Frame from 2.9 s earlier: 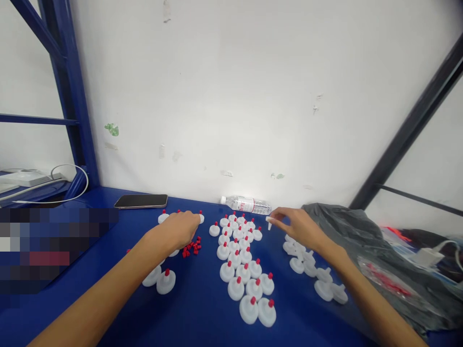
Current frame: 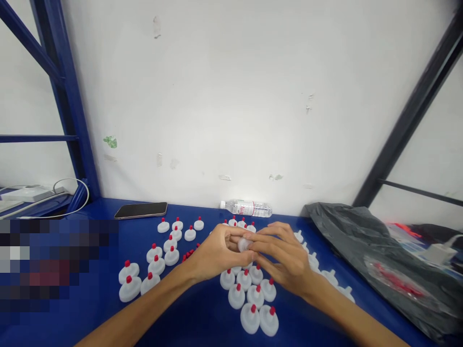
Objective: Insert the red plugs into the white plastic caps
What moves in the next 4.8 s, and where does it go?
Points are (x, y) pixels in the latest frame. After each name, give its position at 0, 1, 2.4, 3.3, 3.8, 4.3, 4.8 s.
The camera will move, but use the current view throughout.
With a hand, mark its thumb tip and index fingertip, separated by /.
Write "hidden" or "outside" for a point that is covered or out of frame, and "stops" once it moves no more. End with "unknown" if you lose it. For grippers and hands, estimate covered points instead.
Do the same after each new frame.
white plastic cap: (244, 245) (260, 250) stops
white plastic cap: hidden hidden (268, 216) (252, 230) (250, 231) (248, 233) (261, 224)
small red plug: hidden hidden (233, 228) (240, 231) (242, 233) (252, 230) (262, 226)
left hand: (262, 260)/(264, 247) (197, 235)/(200, 241) (231, 230)/(230, 229) (242, 235)/(240, 233) (242, 235)/(239, 235) (243, 244)/(247, 247) (225, 223)/(230, 225)
right hand: (255, 251)/(250, 247) (274, 220)/(276, 224) (267, 220)/(268, 218) (254, 236)/(251, 224) (252, 237)/(249, 225) (247, 250)/(242, 224) (257, 230)/(254, 217)

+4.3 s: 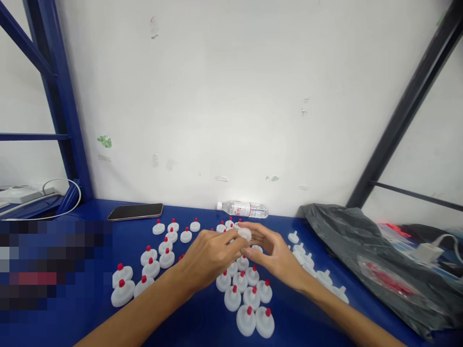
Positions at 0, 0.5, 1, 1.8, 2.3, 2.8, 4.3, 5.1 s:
white plastic cap: (245, 234) (257, 226) (267, 218) (258, 234) stops
white plastic cap: hidden hidden hidden (293, 237) (276, 222) (246, 237) (248, 239) (271, 221)
small red plug: (248, 231) (258, 228) (262, 216) (259, 227) stops
small red plug: hidden hidden hidden hidden (222, 224) (236, 232) hidden (268, 217)
left hand: (239, 245)/(243, 248) (222, 225)/(226, 227) (195, 242)/(193, 247) (195, 240)/(196, 246) (216, 227)/(218, 233) (235, 235)/(238, 233) (242, 239)/(233, 255) (199, 241)/(194, 248)
right hand: (243, 251)/(238, 225) (253, 232)/(250, 218) (263, 217)/(262, 220) (286, 224)/(291, 225) (274, 222)/(273, 219) (247, 249)/(239, 229) (254, 253)/(249, 234) (267, 219)/(269, 219)

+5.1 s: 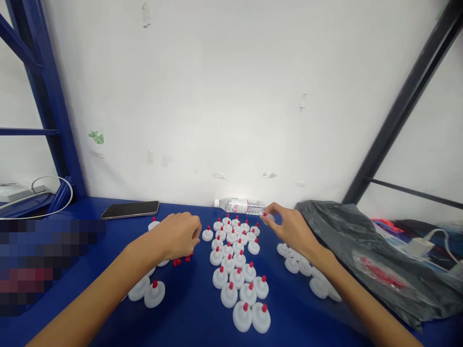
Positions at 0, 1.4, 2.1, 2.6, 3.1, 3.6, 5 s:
white plastic cap: (268, 218) (262, 239) stops
white plastic cap: hidden (258, 223) (248, 245) (251, 242) (250, 239) (247, 240) (269, 216)
small red plug: (265, 214) (263, 232) stops
small red plug: hidden hidden hidden (241, 242) (239, 236) hidden (264, 213)
left hand: (195, 239)/(190, 246) (214, 228)/(214, 232) (238, 245)/(242, 245) (241, 243)/(244, 244) (239, 238)/(241, 237) (232, 244)/(232, 249) (208, 212)/(202, 225)
right hand: (264, 216)/(266, 216) (261, 221)/(262, 223) (239, 250)/(240, 243) (242, 251)/(243, 239) (241, 253)/(244, 234) (244, 256)/(252, 238) (264, 215)/(268, 217)

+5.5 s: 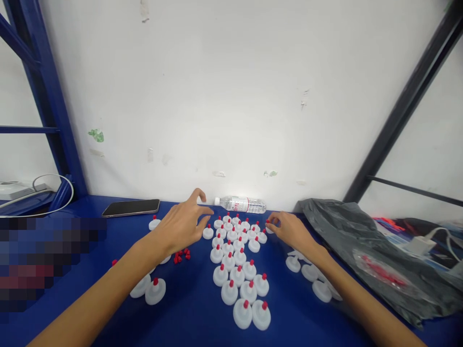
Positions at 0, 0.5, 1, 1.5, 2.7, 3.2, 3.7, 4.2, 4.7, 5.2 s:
white plastic cap: (270, 228) (260, 225) stops
white plastic cap: hidden hidden (295, 243) (280, 236) (245, 237) (246, 235) (246, 233) (243, 237) (244, 238) (252, 227)
small red plug: hidden hidden hidden hidden (240, 237) (239, 236) (238, 233) (240, 230) (242, 226) (244, 223)
left hand: (207, 218)/(211, 218) (186, 244)/(187, 247) (177, 248)/(184, 252) (186, 249)/(188, 249) (241, 237)/(240, 241) (240, 236)/(238, 238) (240, 236)/(237, 234) (237, 236)/(235, 246) (237, 233)/(234, 250) (223, 223)/(215, 236)
right hand: (267, 223)/(269, 224) (269, 223)/(263, 220) (292, 241)/(300, 243) (278, 235)/(280, 232) (244, 244)/(239, 231) (245, 243)/(240, 228) (245, 241)/(242, 225) (246, 249)/(242, 228) (245, 250)/(243, 227) (252, 230)/(246, 222)

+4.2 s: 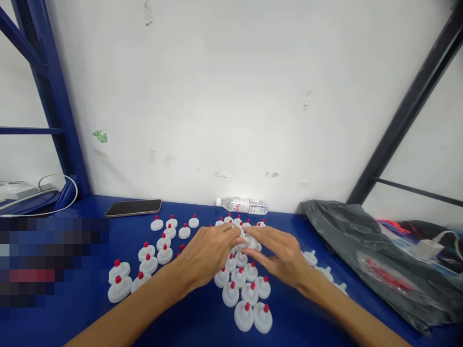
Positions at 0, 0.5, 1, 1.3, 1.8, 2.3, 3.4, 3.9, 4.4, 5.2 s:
white plastic cap: (245, 238) (246, 240) (254, 229) (274, 220) (270, 236) stops
white plastic cap: hidden hidden hidden (295, 264) (295, 264) (295, 264) (259, 241) (254, 252) (252, 234) (255, 231)
small red plug: (241, 231) (243, 228) (245, 225) (267, 218) (271, 228) stops
left hand: (239, 237)/(236, 247) (239, 234)/(235, 252) (225, 224)/(216, 237) (203, 236)/(205, 240) (204, 239)/(205, 244) (204, 241)/(208, 239) (229, 233)/(234, 235) (239, 248)/(245, 253) (241, 236)/(242, 230) (228, 228)/(229, 232)
right hand: (247, 250)/(243, 230) (247, 251)/(245, 229) (253, 231)/(248, 224) (269, 221)/(270, 221) (271, 231)/(271, 230) (302, 275)/(288, 258) (246, 246)/(250, 231) (242, 257)/(249, 240) (247, 248)/(249, 225) (251, 236)/(248, 227)

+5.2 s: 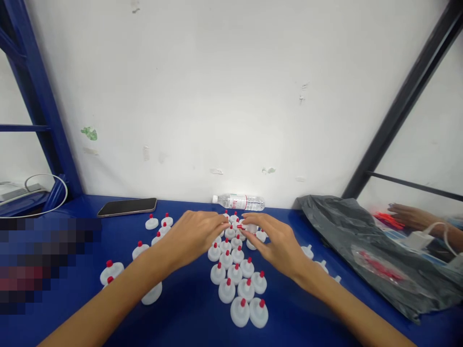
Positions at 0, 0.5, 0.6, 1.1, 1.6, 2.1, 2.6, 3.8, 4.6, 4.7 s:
white plastic cap: (250, 228) (262, 224) (264, 227) (269, 246) stops
white plastic cap: hidden hidden hidden (294, 253) (295, 252) (246, 232) (244, 234) (248, 229) (262, 226) (264, 230)
small red plug: (239, 227) (256, 220) (260, 219) (272, 237) (274, 239) hidden hidden hidden hidden hidden
small red plug: hidden hidden hidden hidden hidden (236, 233) (235, 234) (238, 224) (256, 221) (260, 225)
left hand: (224, 225)/(225, 229) (179, 259)/(185, 260) (177, 255)/(184, 261) (200, 235)/(204, 239) (216, 228)/(218, 232) (232, 232)/(236, 233) (229, 234)/(232, 235) (231, 225)/(232, 229) (207, 215)/(208, 212) (201, 219)/(197, 223)
right hand: (247, 233)/(244, 224) (258, 223)/(259, 222) (260, 223)/(262, 223) (267, 244)/(270, 240) (296, 253)/(295, 245) (246, 238)/(241, 227) (242, 244)/(242, 230) (249, 233)/(241, 223) (260, 223)/(261, 223) (261, 227)/(262, 228)

